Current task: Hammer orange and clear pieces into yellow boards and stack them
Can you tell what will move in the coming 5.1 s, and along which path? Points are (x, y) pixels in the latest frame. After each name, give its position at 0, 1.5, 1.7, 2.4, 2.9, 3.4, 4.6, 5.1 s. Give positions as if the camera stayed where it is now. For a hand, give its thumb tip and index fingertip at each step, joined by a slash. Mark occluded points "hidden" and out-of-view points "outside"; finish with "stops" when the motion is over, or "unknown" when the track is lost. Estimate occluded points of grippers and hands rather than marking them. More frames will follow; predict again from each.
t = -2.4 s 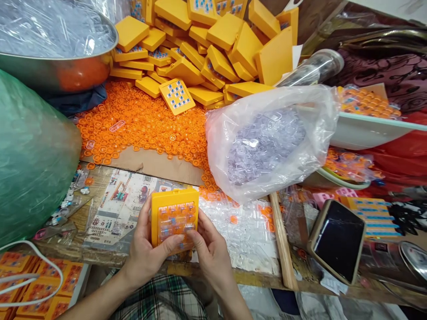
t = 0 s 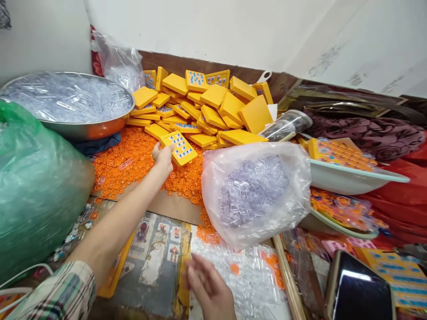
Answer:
yellow board with blue squares: (179, 148) (167, 270) stops
hammer with wooden handle: (287, 274) (276, 252) (275, 250) (236, 296) (197, 270) (208, 275) (197, 272) (203, 270)
left hand: (174, 143)/(167, 137) (202, 219)/(210, 224) (196, 215)/(200, 219) (175, 246)/(182, 229) (180, 245)/(182, 225) (173, 223)/(176, 210) (172, 246)/(176, 224) (146, 236)/(144, 221)

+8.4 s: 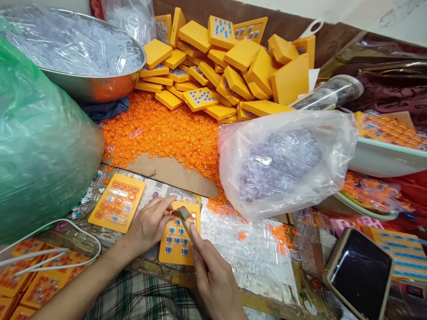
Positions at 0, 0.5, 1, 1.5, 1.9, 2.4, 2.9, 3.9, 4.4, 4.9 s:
hammer with wooden handle: (191, 233) (251, 251) (240, 251) (228, 251) (214, 249) (228, 255) (231, 253) (206, 258) (231, 258) (225, 261)
left hand: (170, 212)/(178, 194) (205, 199)/(207, 200) (193, 180)/(199, 185) (193, 205)/(201, 194) (191, 223)/(199, 211) (189, 198)/(195, 189) (191, 175)/(190, 178) (177, 230)/(190, 205) (192, 175)/(197, 174) (186, 200)/(194, 194)
right hand: (196, 250)/(189, 225) (233, 259)/(256, 240) (228, 260)/(247, 242) (220, 264)/(230, 242) (216, 275)/(217, 247) (222, 271)/(228, 244) (223, 267)/(231, 244) (212, 282)/(212, 255) (224, 275)/(235, 251) (218, 277)/(228, 253)

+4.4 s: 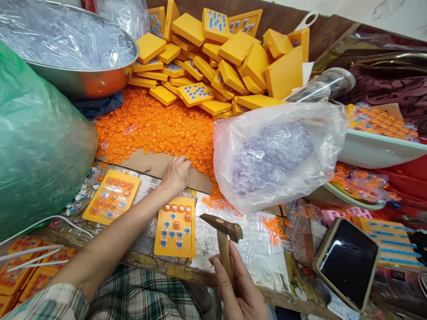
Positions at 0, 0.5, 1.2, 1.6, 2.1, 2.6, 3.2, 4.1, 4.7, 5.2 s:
hammer with wooden handle: (224, 249) (219, 252) (183, 256) (228, 254) (231, 248) (224, 247) (194, 257) (236, 257) (228, 254) (203, 263)
left hand: (187, 170)/(192, 169) (181, 195)/(189, 189) (160, 234)/(168, 218) (186, 186)/(192, 184) (195, 176)/(197, 179) (193, 174)/(196, 173) (172, 235)/(178, 223) (200, 193)/(207, 198) (186, 187)/(194, 182) (176, 234)/(192, 214)
right hand: (217, 266)/(228, 242) (212, 267)/(222, 244) (193, 281)/(188, 252) (218, 270)/(228, 246) (222, 260)/(232, 238) (216, 260)/(227, 236) (201, 282)/(200, 252) (225, 265)/(238, 246) (218, 265)/(227, 245) (206, 286)/(205, 260)

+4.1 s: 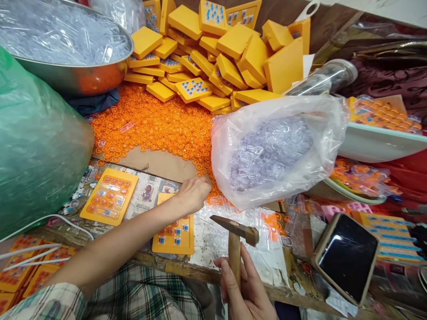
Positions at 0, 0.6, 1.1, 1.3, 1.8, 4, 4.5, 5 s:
hammer with wooden handle: (234, 253) (226, 251) (201, 260) hidden hidden hidden (199, 268) (266, 277)
left hand: (199, 191)/(206, 195) (185, 184)/(193, 179) (175, 231)/(190, 211) (173, 234)/(189, 208) (200, 174)/(206, 174) (156, 242)/(160, 222) (158, 240)/(159, 222) (193, 225)/(201, 230)
right hand: (224, 262)/(237, 243) (217, 262)/(225, 242) (204, 283)/(204, 257) unknown

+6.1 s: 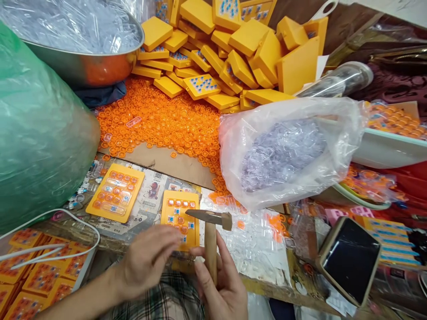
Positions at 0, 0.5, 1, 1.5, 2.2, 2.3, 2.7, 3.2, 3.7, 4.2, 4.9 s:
yellow board with blue squares: (180, 220) (180, 220) (180, 220) (180, 220) (180, 220) (180, 220) (182, 223) (181, 228) (186, 234) (185, 232) (184, 221)
hammer with wooden handle: (211, 244) (191, 240) (190, 239) (234, 244) (289, 250) stops
clear plastic strip: hidden hidden hidden hidden hidden hidden (183, 219) (184, 217) (186, 232) (185, 221) (182, 209)
left hand: (173, 242)/(183, 234) (166, 218)/(173, 197) (164, 216)/(171, 193) (170, 222)/(167, 194) (170, 254)/(179, 190) (170, 251)/(179, 191) (174, 258)/(175, 191) (179, 207)/(177, 190) (183, 229)/(176, 196) (180, 210)/(182, 198) (182, 250)/(185, 205)
right hand: (204, 259)/(214, 232) (195, 261)/(193, 230) (198, 264)/(193, 235) unknown

